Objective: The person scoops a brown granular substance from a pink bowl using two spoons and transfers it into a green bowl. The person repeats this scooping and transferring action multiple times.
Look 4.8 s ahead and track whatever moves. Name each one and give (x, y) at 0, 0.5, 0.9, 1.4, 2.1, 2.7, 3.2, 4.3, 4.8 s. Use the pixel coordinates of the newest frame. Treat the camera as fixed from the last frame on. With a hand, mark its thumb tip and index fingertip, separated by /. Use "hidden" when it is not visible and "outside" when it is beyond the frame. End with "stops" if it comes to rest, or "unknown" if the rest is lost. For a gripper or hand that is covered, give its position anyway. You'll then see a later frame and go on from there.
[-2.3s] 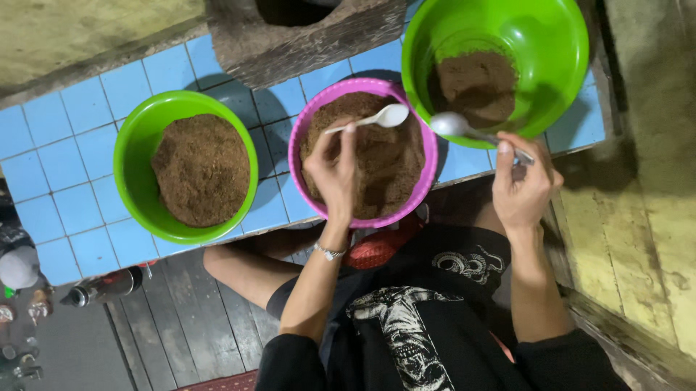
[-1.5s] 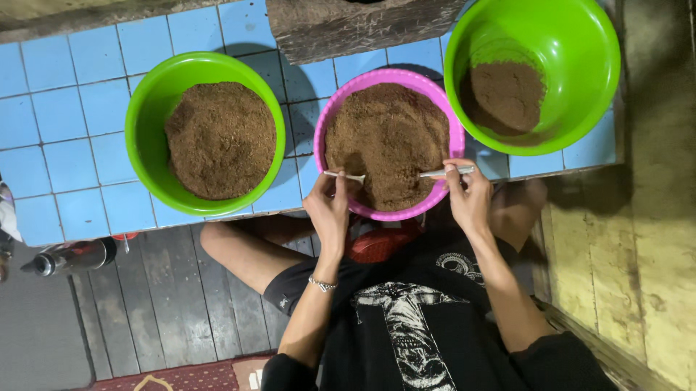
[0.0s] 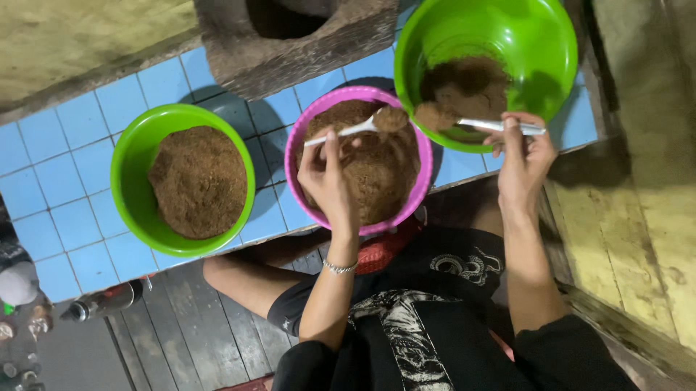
white plastic spoon: (360, 127) (432, 75) (395, 95) (290, 175) (304, 177) (305, 181) (323, 148) (356, 125) (297, 165)
metal spoon: (476, 124) (527, 82) (489, 114) (396, 153) (386, 156) (399, 158) (449, 138) (473, 129) (385, 147)
left hand: (330, 134)/(330, 127) (426, 92)/(426, 81) (377, 111)/(377, 102) (275, 179)/(279, 176) (289, 179)/(293, 174) (282, 187)/(283, 182) (298, 153)/(299, 148) (337, 131)/(337, 123) (289, 168)/(294, 165)
right hand: (509, 121)/(504, 116) (532, 115)/(534, 102) (520, 131)/(514, 121) (409, 153)/(406, 148) (408, 150)/(404, 146) (426, 150)/(423, 147) (484, 132)/(483, 125) (498, 142)/(499, 132) (397, 150)/(389, 145)

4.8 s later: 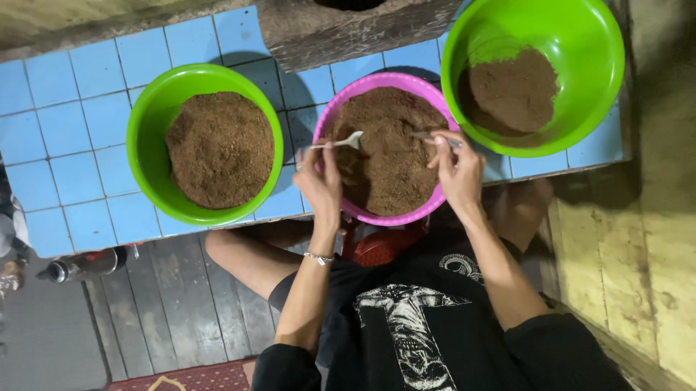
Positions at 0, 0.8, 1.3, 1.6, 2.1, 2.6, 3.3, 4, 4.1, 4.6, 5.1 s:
white plastic spoon: (337, 143) (339, 159) (358, 146) (406, 114) (476, 101) (432, 106) (346, 173) (342, 176) (342, 173) (343, 168) (381, 144)
metal spoon: (428, 137) (435, 147) (466, 141) (521, 123) (553, 108) (535, 130) (432, 158) (439, 161) (438, 157) (439, 158) (491, 144)
left hand: (329, 144)/(334, 143) (316, 161)/(317, 155) (334, 149)/(333, 144) (378, 116)/(375, 110) (462, 115)/(467, 108) (412, 120)/(416, 112) (338, 172)/(339, 168) (319, 176)/(319, 170) (318, 175)/(319, 169) (320, 173)/(320, 166) (355, 148)/(356, 142)
right hand: (441, 141)/(432, 135) (464, 143)/(460, 138) (500, 139)/(496, 132) (561, 121)/(557, 114) (567, 135)/(560, 126) (557, 147)/(552, 140) (443, 153)/(435, 151) (466, 156)/(462, 150) (468, 153)/(463, 148) (468, 154)/(463, 149) (530, 142)/(524, 135)

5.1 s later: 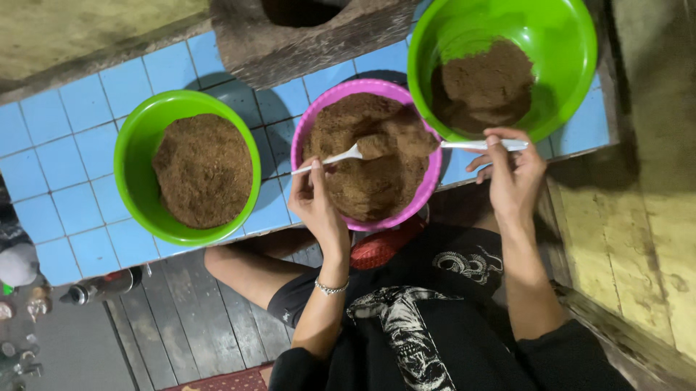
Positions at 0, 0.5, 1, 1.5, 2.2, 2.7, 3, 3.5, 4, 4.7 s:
white plastic spoon: (343, 156) (460, 89) (410, 103) (295, 146) (308, 132) (292, 146) (308, 133) (291, 142) (303, 139) (298, 144)
metal spoon: (458, 144) (537, 90) (517, 115) (408, 121) (395, 131) (364, 139) (394, 116) (360, 136) (404, 121) (400, 116)
left hand: (317, 163)/(318, 156) (447, 103)/(450, 94) (392, 122)/(394, 114) (284, 164)/(284, 155) (299, 143)/(302, 138) (280, 162)/(285, 151) (302, 146)/(305, 139) (278, 161)/(283, 151) (296, 145)/(297, 142) (289, 156)/(292, 147)
right hand: (496, 140)/(490, 133) (557, 124)/(552, 107) (541, 142)/(537, 129) (419, 148)/(414, 133) (415, 149)/(403, 135) (387, 152)/(375, 146) (412, 135)/(401, 124) (385, 144)/(374, 140) (425, 146)/(414, 132) (417, 141)/(407, 130)

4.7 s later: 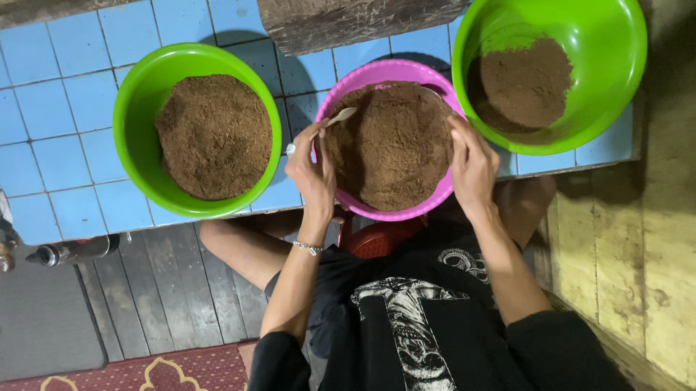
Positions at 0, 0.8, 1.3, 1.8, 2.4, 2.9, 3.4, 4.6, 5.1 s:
white plastic spoon: (333, 121) (327, 150) (338, 154) (340, 166) (328, 176) (341, 170) (333, 185) (337, 160) (348, 157)
metal spoon: (444, 103) (460, 154) (439, 146) (430, 166) (457, 179) (426, 170) (448, 182) (431, 150) (444, 154)
left hand: (321, 132)/(327, 123) (311, 159)/(315, 154) (323, 164)/(328, 154) (329, 167)/(335, 159) (324, 174)/(323, 174) (328, 169)/(335, 166) (325, 179)/(326, 182) (320, 158)/(328, 153) (321, 154)/(327, 149)
right hand: (457, 133)/(449, 119) (479, 168)/(469, 160) (455, 178)/(446, 167) (445, 179)/(432, 171) (467, 159)/(466, 170) (443, 174)/(433, 167) (458, 170)/(459, 175) (453, 153)/(443, 151) (472, 149)/(461, 145)

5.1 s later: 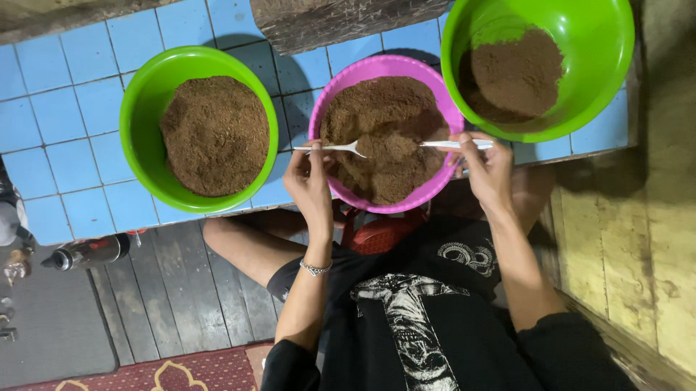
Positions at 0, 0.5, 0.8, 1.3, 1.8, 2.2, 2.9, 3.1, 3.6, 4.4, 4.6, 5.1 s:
white plastic spoon: (341, 148) (348, 147) (358, 134) (478, 66) (444, 75) (348, 121) (344, 143) (347, 145) (325, 150) (374, 87) (450, 46) (473, 70)
metal spoon: (437, 144) (449, 146) (479, 140) (562, 100) (537, 115) (456, 130) (428, 140) (430, 140) (444, 137) (537, 106) (592, 88) (567, 105)
left hand: (315, 145)/(321, 140) (324, 149)/(327, 144) (334, 138)/(337, 134) (464, 70)/(469, 62) (420, 89)/(429, 77) (326, 126)/(334, 120) (323, 144)/(329, 139) (324, 144)/(331, 140) (294, 156)/(300, 151) (339, 92)/(344, 85) (416, 56)/(419, 43) (457, 81)/(462, 70)
right hand: (464, 138)/(453, 135) (479, 139)/(470, 139) (516, 134)/(505, 130) (588, 119)/(573, 116) (565, 133)/(556, 127) (476, 133)/(469, 129) (446, 135)/(436, 135) (451, 134)/(441, 134) (476, 134)/(460, 133) (585, 100)/(566, 105) (644, 95)/(622, 94) (591, 125)/(583, 115)

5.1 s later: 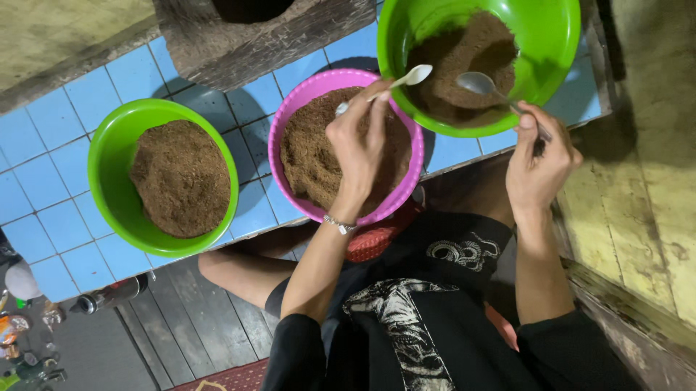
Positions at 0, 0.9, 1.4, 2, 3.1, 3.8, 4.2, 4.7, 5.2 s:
white plastic spoon: (399, 83) (301, 193) (301, 187) (293, 186) (372, 88) (419, 76) (410, 69) (431, 73) (433, 80)
metal spoon: (505, 100) (387, 170) (399, 159) (399, 160) (525, 97) (487, 96) (490, 110) (484, 87) (524, 89)
left hand: (385, 97)/(388, 84) (289, 193)/(297, 190) (276, 192)/(282, 186) (268, 192)/(272, 186) (344, 103)/(344, 91) (400, 87)/(407, 75) (400, 76)/(409, 67) (416, 78)/(426, 72) (420, 89)/(428, 81)
right hand: (530, 118)/(523, 106) (401, 165)/(395, 158) (426, 148)/(419, 145) (426, 148)/(419, 147) (576, 103)/(568, 96) (500, 109)/(493, 103) (507, 121)/(504, 118) (500, 105)/(498, 97) (546, 98)/(538, 99)

